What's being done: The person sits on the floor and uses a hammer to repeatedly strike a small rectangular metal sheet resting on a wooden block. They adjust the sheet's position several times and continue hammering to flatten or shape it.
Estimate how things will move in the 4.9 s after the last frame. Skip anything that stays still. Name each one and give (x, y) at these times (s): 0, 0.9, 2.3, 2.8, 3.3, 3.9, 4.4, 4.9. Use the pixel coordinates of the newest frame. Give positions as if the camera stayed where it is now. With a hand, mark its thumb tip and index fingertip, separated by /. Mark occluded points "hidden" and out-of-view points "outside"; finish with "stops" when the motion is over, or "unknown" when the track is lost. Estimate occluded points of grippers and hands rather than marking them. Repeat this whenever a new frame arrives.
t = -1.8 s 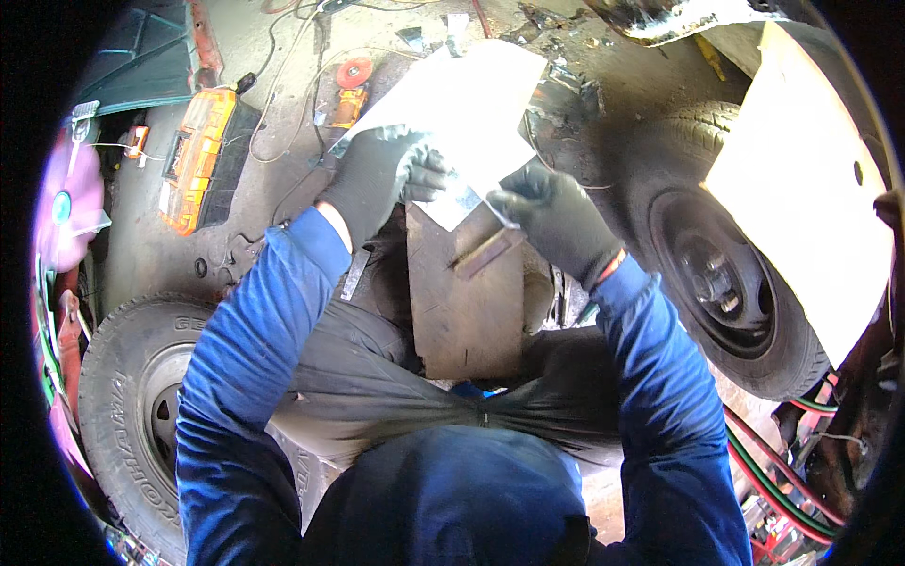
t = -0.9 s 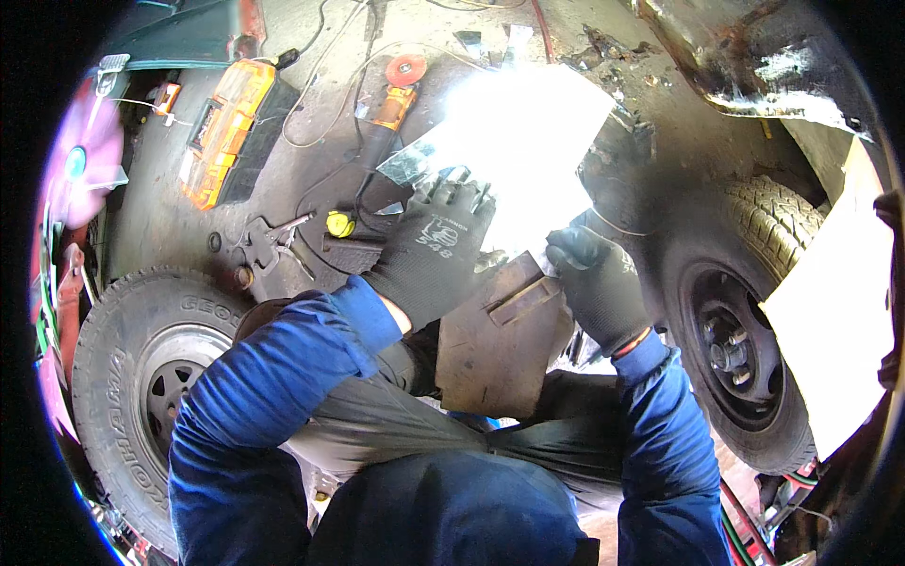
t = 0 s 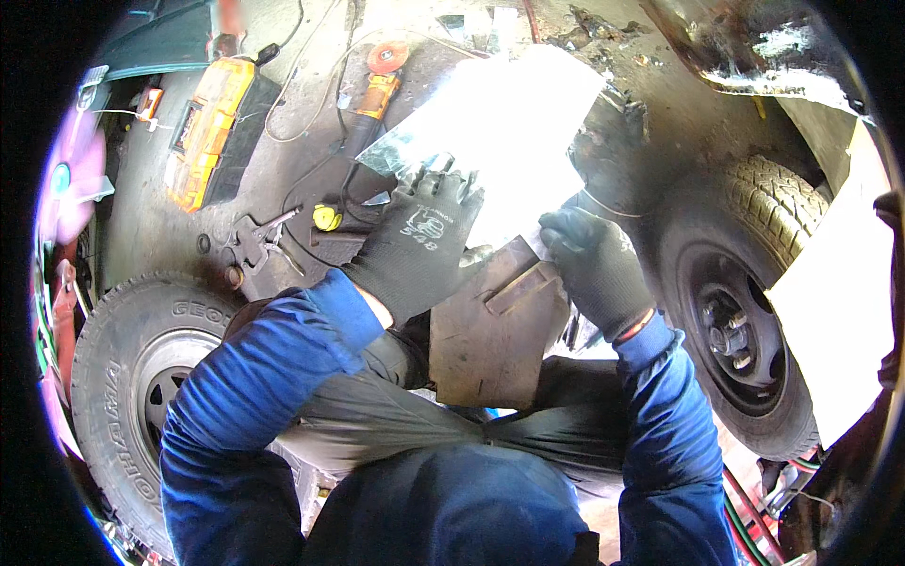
left hand: (481, 245)/(477, 179) (474, 259)/(480, 192) (460, 269)/(499, 205) (460, 268)/(500, 209) (471, 259)/(509, 201) (462, 254)/(477, 199) (325, 270)/(326, 260) (378, 293)/(374, 285)
right hand: (554, 234)/(548, 228) (551, 233)/(546, 226) (612, 211)/(607, 210) (588, 233)/(592, 234) (554, 171)/(571, 142) (495, 167)/(539, 107) (505, 169)/(540, 106) (511, 176)/(541, 117)

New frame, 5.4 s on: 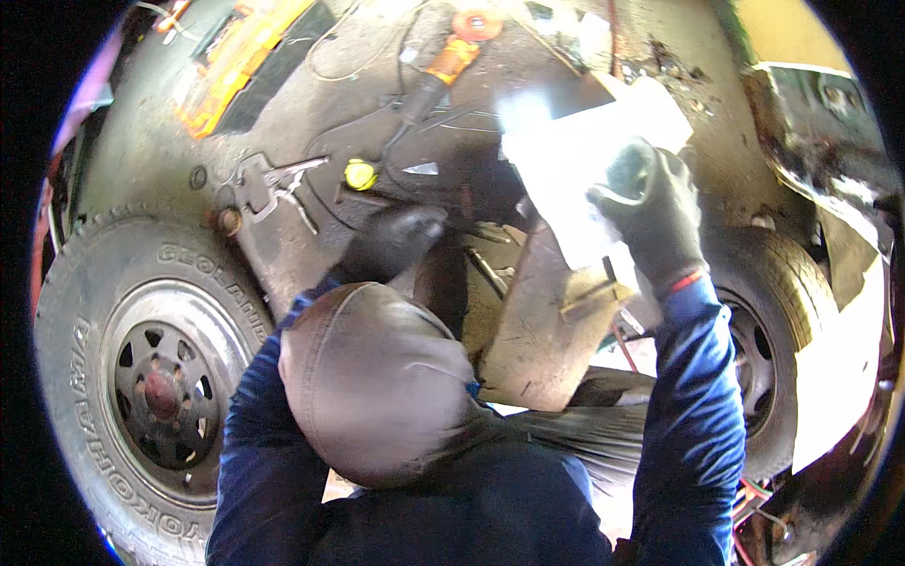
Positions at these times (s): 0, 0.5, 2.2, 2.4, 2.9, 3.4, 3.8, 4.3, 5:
scriber with round-ended handle: hidden hidden hidden hidden hidden (716, 308) (645, 259) stops
left hand: (433, 230)/(436, 218) (551, 235)/(580, 193) (532, 225)/(557, 185) (534, 227)/(559, 182) (523, 219)/(552, 186) (530, 212)/(554, 190) (542, 220)/(551, 198) (527, 225)/(561, 189) (518, 234)/(563, 193)
right hand: (598, 193)/(640, 147) (589, 187)/(638, 143) (610, 350)/(606, 347) (609, 353)/(606, 351) (624, 361)/(619, 362) (689, 319)/(690, 314) (627, 268)/(629, 257) (628, 266)/(624, 252) (623, 268)/(619, 256)

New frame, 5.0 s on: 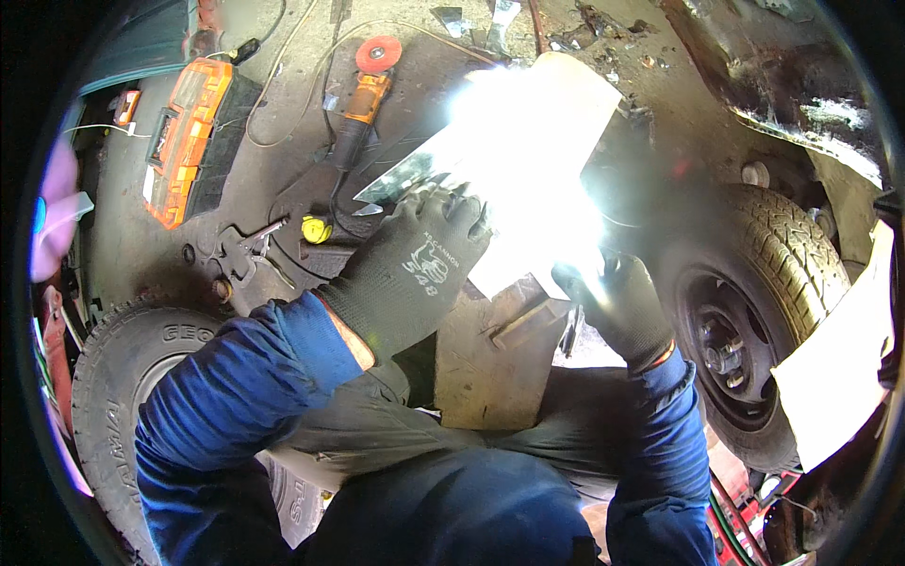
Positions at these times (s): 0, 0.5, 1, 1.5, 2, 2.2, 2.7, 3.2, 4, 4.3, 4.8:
metal try square: (536, 307) (538, 310) (539, 309) (535, 307) (541, 299) (541, 299) (539, 300) (540, 302) (540, 301) (540, 301) (530, 288)
scriber with round-ended handle: (590, 260) (588, 261) (588, 259) (614, 250) (580, 204) (564, 184) (555, 183) (628, 294) (550, 180) (617, 260) (566, 239)
left hand: (434, 270)/(473, 215) (448, 269)/(477, 214) (451, 272)/(486, 216) (469, 267)/(514, 239) (475, 288)/(526, 242) (472, 289)/(521, 242) (469, 288)/(517, 239) (469, 286)/(520, 238) (475, 287)/(522, 243) (473, 283)/(521, 242) (477, 274)/(509, 217)
right hand: (559, 278)/(559, 262) (558, 276)/(555, 265) (558, 275)/(554, 261) (587, 251)/(591, 256) (532, 213)/(533, 174) (521, 207)/(517, 166) (525, 199)/(509, 168) (596, 300)/(592, 276) (512, 202)/(504, 171) (576, 269)/(572, 247) (541, 253)/(566, 240)

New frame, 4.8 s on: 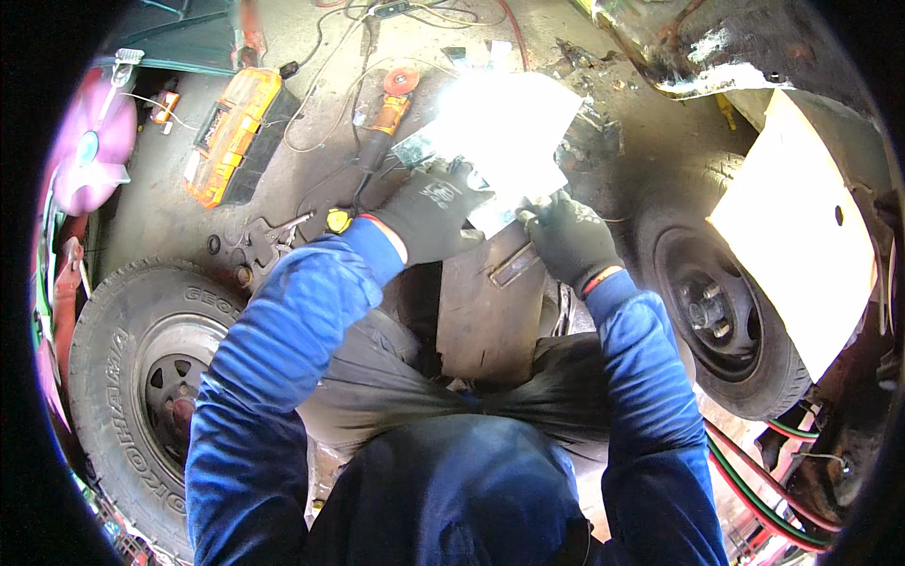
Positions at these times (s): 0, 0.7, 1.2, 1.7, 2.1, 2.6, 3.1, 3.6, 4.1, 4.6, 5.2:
shiny metal sheet: (484, 151) (503, 159) (516, 200) stops
metal try square: (520, 252) (623, 255) (533, 288) (465, 257) (455, 286) (468, 251) (469, 260) (465, 254) stops
scriber with round-ended handle: (547, 209) (665, 217) (567, 275) (521, 295) (545, 263) (515, 264) (522, 253) (525, 251) (535, 234) stops
left hand: (476, 227)/(498, 181) (425, 117)/(438, 111) (546, 133)/(550, 134) (463, 273)/(445, 241) (454, 296)/(463, 305) (475, 260)/(440, 274) (466, 281)/(460, 244) (449, 281)/(469, 245) stops
right hand: (527, 218)/(548, 213) (633, 240)/(633, 234) (551, 292)/(551, 287) (511, 313)/(504, 275) (525, 285)/(528, 253) (513, 268)/(518, 228) (519, 261)/(525, 219) (522, 258)/(526, 219) (523, 238)/(525, 223) stops

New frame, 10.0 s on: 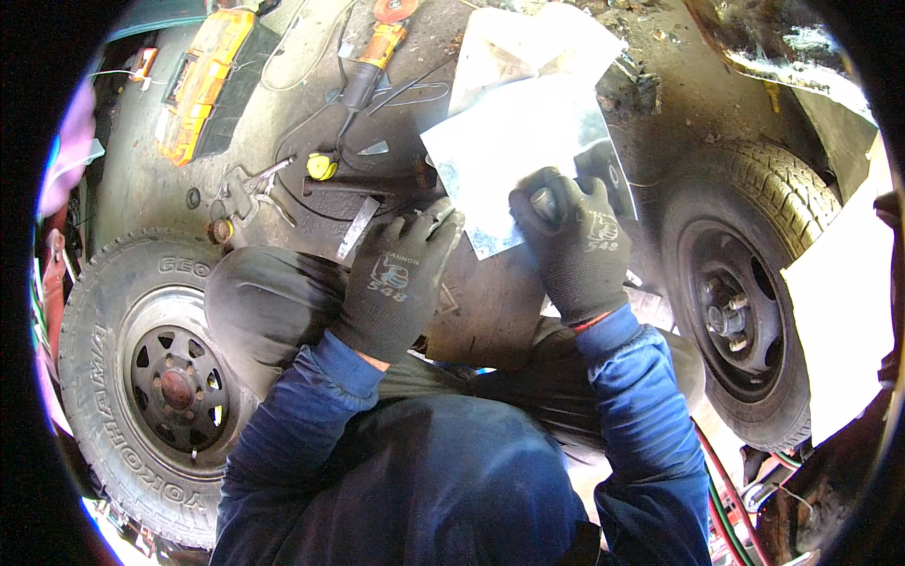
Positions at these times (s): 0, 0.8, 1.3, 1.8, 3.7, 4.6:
metal try square: (454, 226) (429, 234) (431, 232) (430, 231) (441, 230) (441, 224)
scriber with round-ended handle: (542, 201) (541, 200) (546, 200) (550, 201) (632, 170) (633, 176)
left hand: (436, 256)/(456, 214) (499, 280)/(507, 228) (513, 275)/(504, 229) (535, 288)/(521, 235) (543, 280)/(535, 218) (549, 277)/(537, 209)
right hand: (525, 214)/(537, 192) (525, 204)/(535, 191) (529, 207)/(537, 190) (534, 211)/(536, 192) (602, 162)/(609, 161) (609, 177)/(605, 163)

